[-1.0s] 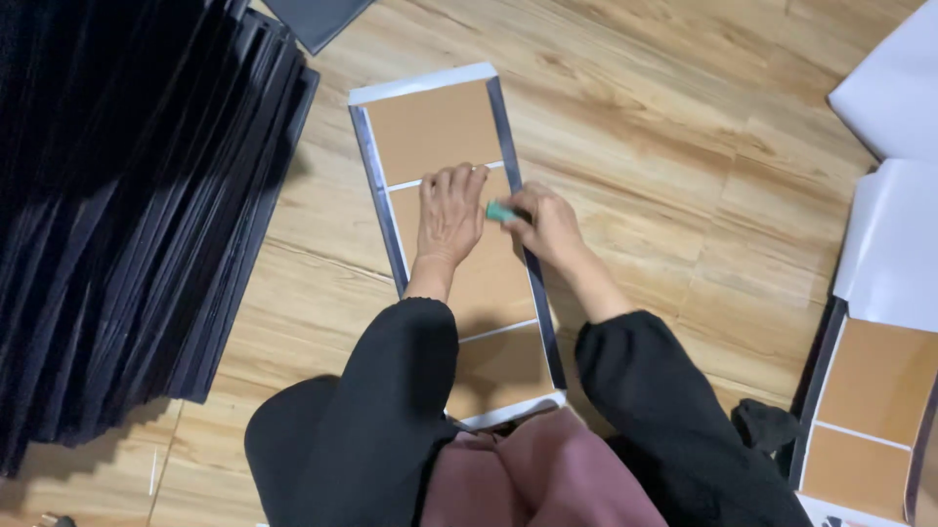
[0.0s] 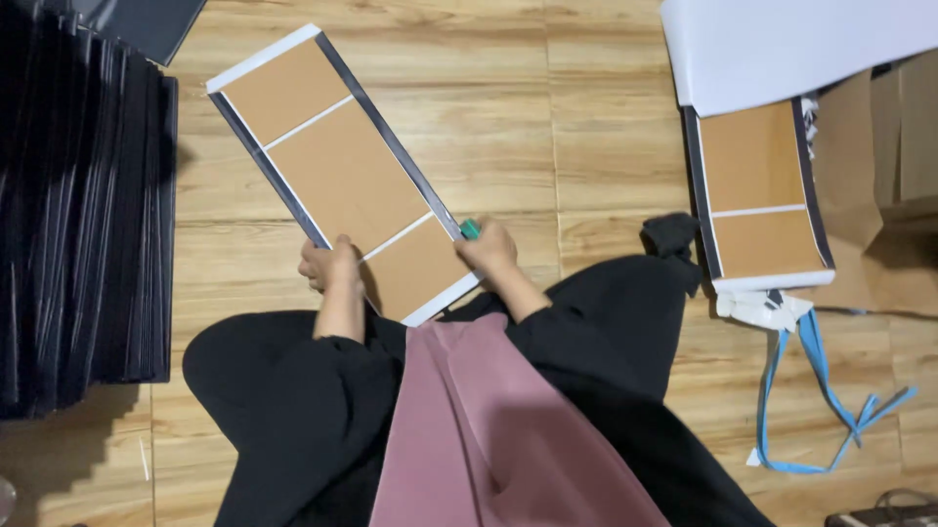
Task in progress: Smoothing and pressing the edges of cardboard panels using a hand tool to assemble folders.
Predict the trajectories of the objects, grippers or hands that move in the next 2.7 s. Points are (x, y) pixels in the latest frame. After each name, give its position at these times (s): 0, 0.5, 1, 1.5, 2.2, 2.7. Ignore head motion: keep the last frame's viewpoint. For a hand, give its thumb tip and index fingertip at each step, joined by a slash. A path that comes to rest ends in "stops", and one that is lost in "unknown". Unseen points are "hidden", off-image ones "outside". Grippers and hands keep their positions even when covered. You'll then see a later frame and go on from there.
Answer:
brown cardboard folder panel with black edges: (349, 176) (459, 134) (374, 160) (369, 168) (345, 211) (343, 214)
small green hand tool: (469, 230) (530, 239) (549, 174) (520, 124) (501, 212) (516, 148)
left hand: (343, 240)/(311, 244) (416, 210)/(394, 181) (314, 129)/(319, 118) (451, 202)/(455, 168) (439, 237)/(488, 177) (466, 206)/(494, 186)
right hand: (454, 247)/(470, 234) (508, 250)/(521, 236) (531, 179)/(548, 167) (500, 135)/(525, 118) (490, 222)/(496, 188) (512, 148)/(512, 134)

